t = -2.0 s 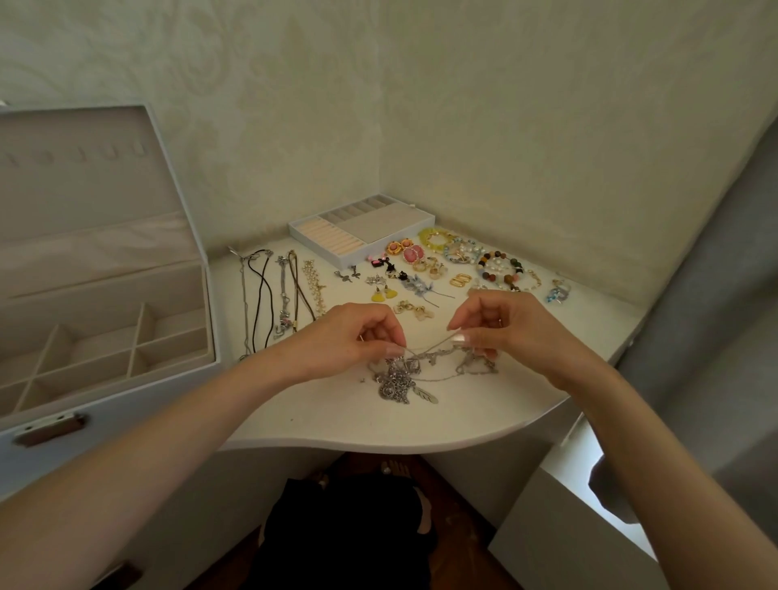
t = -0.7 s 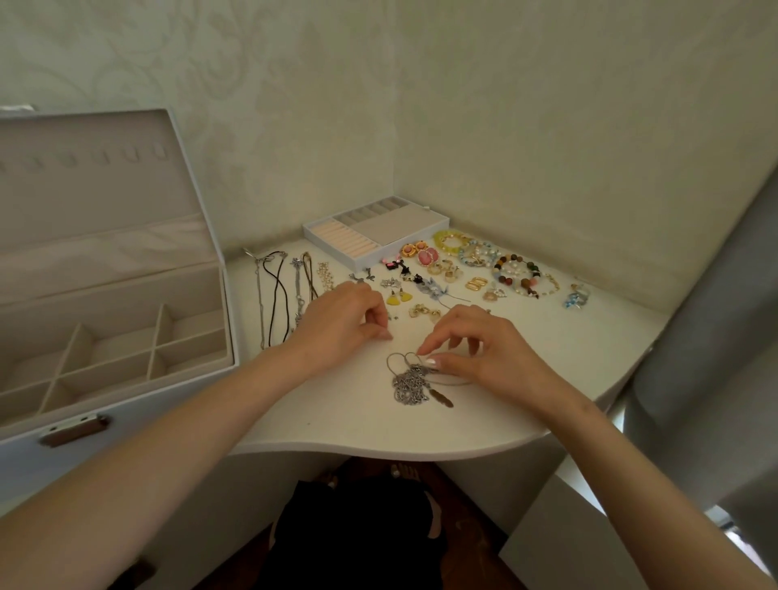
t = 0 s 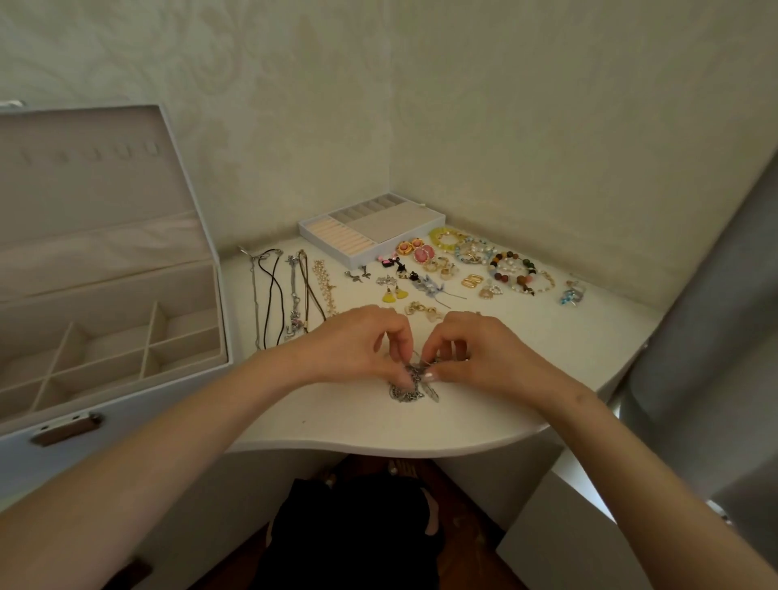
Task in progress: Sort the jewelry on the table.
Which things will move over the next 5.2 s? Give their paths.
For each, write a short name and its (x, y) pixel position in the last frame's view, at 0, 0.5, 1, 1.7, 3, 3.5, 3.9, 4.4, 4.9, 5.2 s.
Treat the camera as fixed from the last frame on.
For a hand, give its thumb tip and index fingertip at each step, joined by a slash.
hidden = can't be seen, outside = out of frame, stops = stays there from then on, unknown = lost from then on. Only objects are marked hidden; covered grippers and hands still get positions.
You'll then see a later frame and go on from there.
short silver pendant necklace: hidden (466, 365) (476, 367) (475, 334) (335, 269) (291, 255) (319, 267) (348, 277) (343, 297) (342, 297)
long silver chains with feather pendant: (408, 382) (403, 392) (400, 397) (395, 392) stops
left hand: (418, 387)/(410, 362) (423, 391)/(414, 365) (434, 395)/(420, 370) (480, 327)/(472, 308) (316, 209)/(308, 214) (265, 192)/(260, 199) (297, 205)/(289, 210) (331, 241)/(333, 232) (333, 255)/(333, 251) (329, 258)/(330, 253)
right hand: (420, 379)/(424, 367) (473, 351)/(469, 340) (481, 368)/(480, 358) (474, 307)/(481, 292) (355, 298)/(349, 282) (307, 292)/(302, 292) (350, 289)/(338, 278) (371, 314)/(361, 312) (373, 356)/(358, 348) (382, 372)/(356, 360)

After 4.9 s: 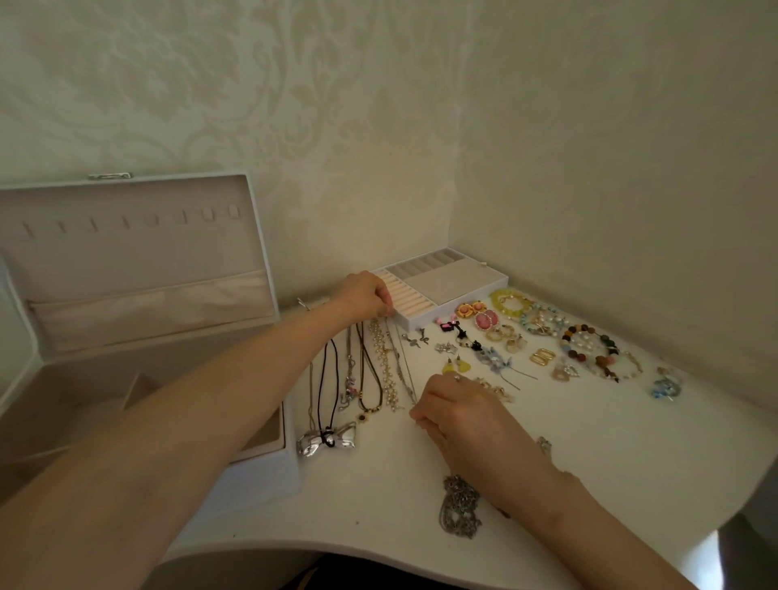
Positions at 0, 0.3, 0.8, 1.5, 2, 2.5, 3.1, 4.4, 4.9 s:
short silver pendant necklace: (402, 369) (401, 368) (402, 374) (405, 406) stops
long silver chains with feather pendant: (461, 505) (461, 505) (461, 505) (470, 508) (465, 490) (483, 469) (489, 464) (477, 467) (480, 463)
left hand: (390, 314)/(389, 309) (385, 316)/(386, 310) (390, 309)/(389, 302) (484, 514)/(477, 470) (475, 473)/(471, 459) (475, 449)/(482, 434) (478, 441)/(483, 433) (478, 403)/(483, 394) (444, 342)/(447, 366)
right hand: (431, 438)/(417, 430) (440, 456)/(413, 442) (425, 426)/(410, 417) (507, 490)/(503, 479) (490, 485)/(494, 476) (534, 419)/(536, 407) (550, 391)/(549, 373) (498, 371)/(494, 358) (512, 396)/(496, 387)

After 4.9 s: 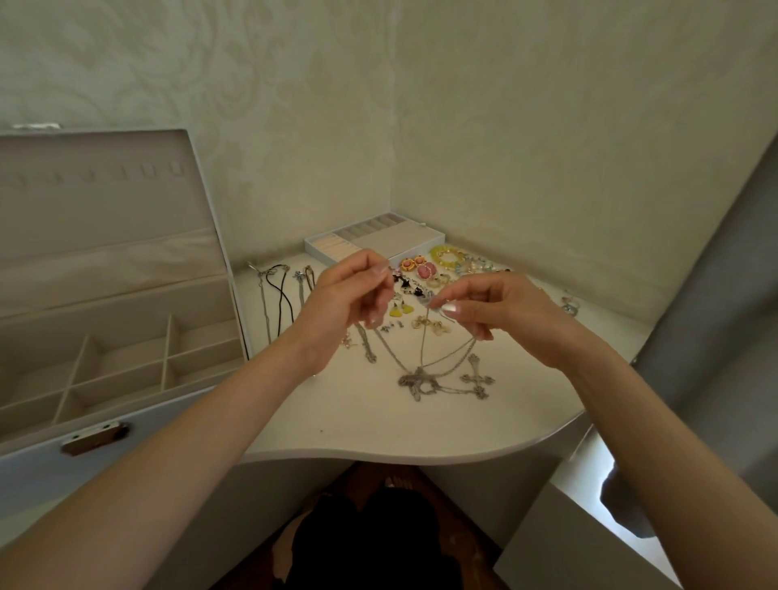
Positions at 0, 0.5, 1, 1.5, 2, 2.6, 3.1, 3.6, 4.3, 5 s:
long silver chains with feather pendant: (418, 360) (417, 360) (424, 347) (424, 339) (435, 336) (430, 361) (429, 361) (464, 351) (429, 365) (429, 365)
silver cross necklace: (474, 381) (474, 381) (474, 381) (474, 381) (474, 381) (474, 381) (474, 381) (498, 404) (480, 339) (484, 287)
left hand: (386, 272)/(388, 289) (436, 317)/(434, 306) (382, 253)/(377, 283) (368, 279)/(367, 308) (386, 320)/(377, 334) (373, 379)/(371, 366) (370, 381)/(371, 363) (445, 377)/(456, 365) (487, 337)/(490, 318) (464, 315)/(474, 319)
right hand: (443, 312)/(431, 307) (432, 299)/(415, 276) (470, 295)/(488, 322) (512, 283)/(516, 285) (520, 282)/(515, 272) (501, 330)/(497, 324) (492, 345)/(480, 335) (524, 465)/(493, 413) (484, 311)/(493, 319) (552, 236)/(547, 251)

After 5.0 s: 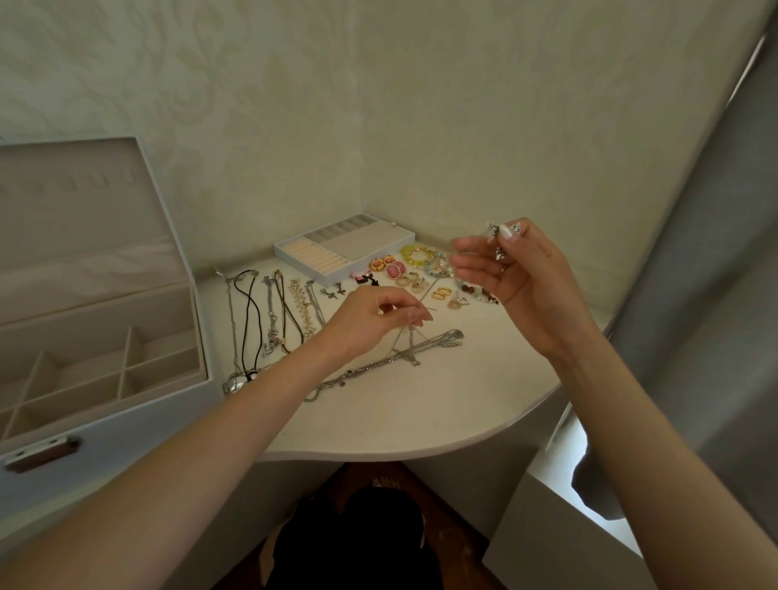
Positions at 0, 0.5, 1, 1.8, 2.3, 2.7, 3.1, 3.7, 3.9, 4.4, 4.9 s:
silver cross necklace: (438, 282) (433, 281) (436, 288) (452, 273) (457, 259) (444, 308) (436, 373) (431, 364) stops
left hand: (424, 311)/(434, 315) (412, 343)/(415, 329) (429, 329)/(432, 299) (452, 276)/(457, 268) (410, 228)/(426, 243) (348, 334)/(361, 345) (319, 390)/(323, 399) (309, 400)/(305, 403) (309, 404)/(302, 406) (303, 410)/(297, 400) (305, 383)/(306, 385)
right hand: (498, 230)/(494, 245) (500, 220)/(493, 232) (492, 212)/(483, 225) (497, 198)/(487, 209) (498, 257)/(498, 267) (519, 298)/(519, 305) (517, 335)/(515, 329) (525, 334)/(529, 331) (521, 337)/(527, 335) (554, 326)/(547, 318) (535, 342)/(527, 333)

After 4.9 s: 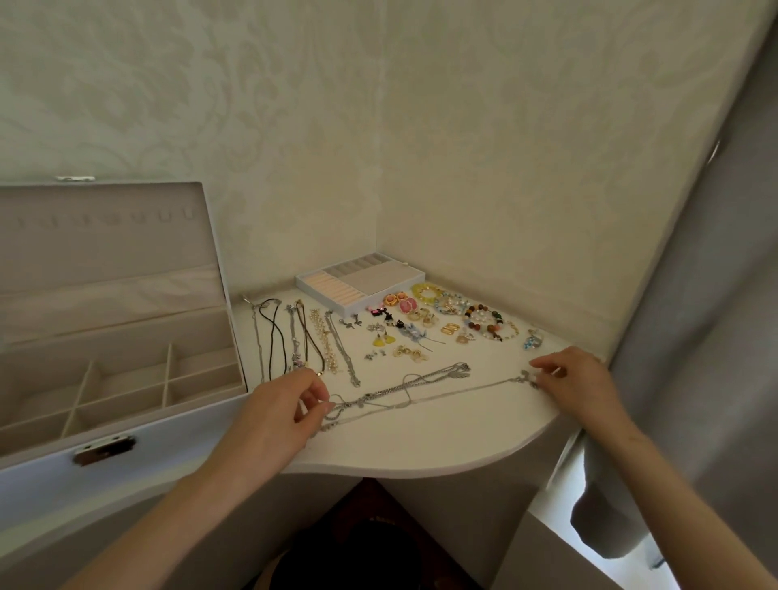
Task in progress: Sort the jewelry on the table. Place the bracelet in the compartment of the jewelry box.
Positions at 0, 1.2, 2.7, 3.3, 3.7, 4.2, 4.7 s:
silver cross necklace: (438, 395) (440, 401) (449, 417) stops
yellow bead bracelet: (427, 292) (427, 292) (427, 292) (424, 287) (422, 284) (427, 250) (312, 252)
gold and pearl bracelet: (435, 297) (435, 297) (435, 297) (435, 297) (435, 297) (435, 297) (410, 292)
pale blue and silver bead bracelet: (452, 304) (452, 304) (452, 304) (448, 291) (438, 303) (429, 306) (429, 306)
left hand: (330, 401)/(332, 402) (502, 424)/(505, 380) (442, 306)/(428, 305) (448, 290)/(443, 282) (430, 278)/(440, 269) (419, 244)/(436, 236) (322, 228)/(320, 229)
right hand: (535, 377)/(528, 368) (542, 410)/(519, 395) (458, 302)/(456, 304) (458, 295)/(459, 290) (462, 301)/(451, 294) (430, 271)/(428, 259) (412, 285)/(407, 287)

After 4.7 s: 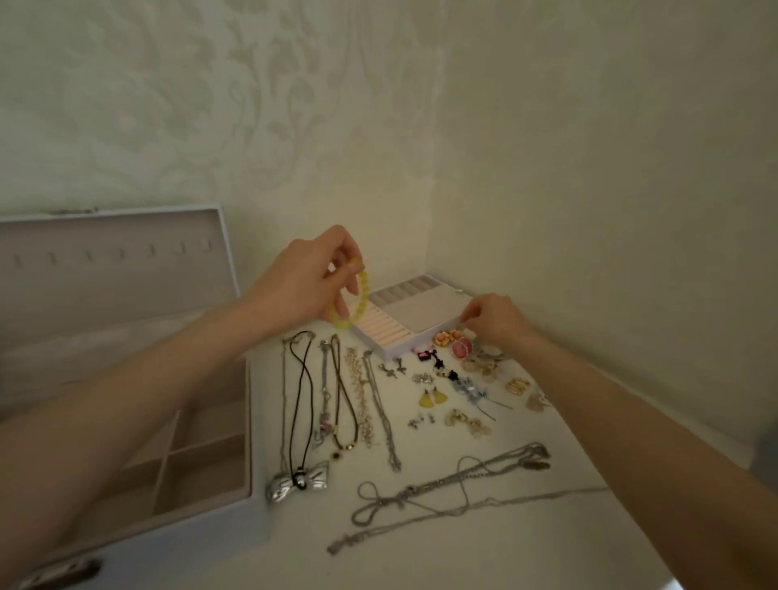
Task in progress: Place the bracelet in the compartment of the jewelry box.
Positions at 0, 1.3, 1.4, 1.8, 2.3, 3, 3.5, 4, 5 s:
yellow bead bracelet: (348, 296) (384, 333) (375, 330) (277, 329) (291, 338) (181, 361) (147, 389) (134, 404) (131, 441)
gold and pearl bracelet: (467, 331) (420, 310) (409, 313) (305, 316) (319, 333) (201, 350) (214, 397) (206, 425) (206, 425)
pale blue and silver bead bracelet: (489, 354) (489, 354) (489, 354) (489, 346) (489, 299) (273, 356) (254, 342) (236, 330) (130, 360)
left hand: (361, 264)/(359, 265) (409, 297)/(407, 294) (393, 297)/(394, 294) (304, 296)/(306, 291) (317, 304)/(318, 301) (190, 322)/(194, 312) (189, 355)/(190, 352) (166, 369)/(160, 368) (138, 360)/(132, 358)
right hand: (470, 322)/(463, 323) (428, 303)/(434, 302) (430, 298)/(427, 302) (495, 336)/(502, 337) (491, 278)/(485, 265) (218, 329)/(227, 323) (209, 363)/(219, 357) (223, 323)/(208, 322) (148, 337)/(139, 321)

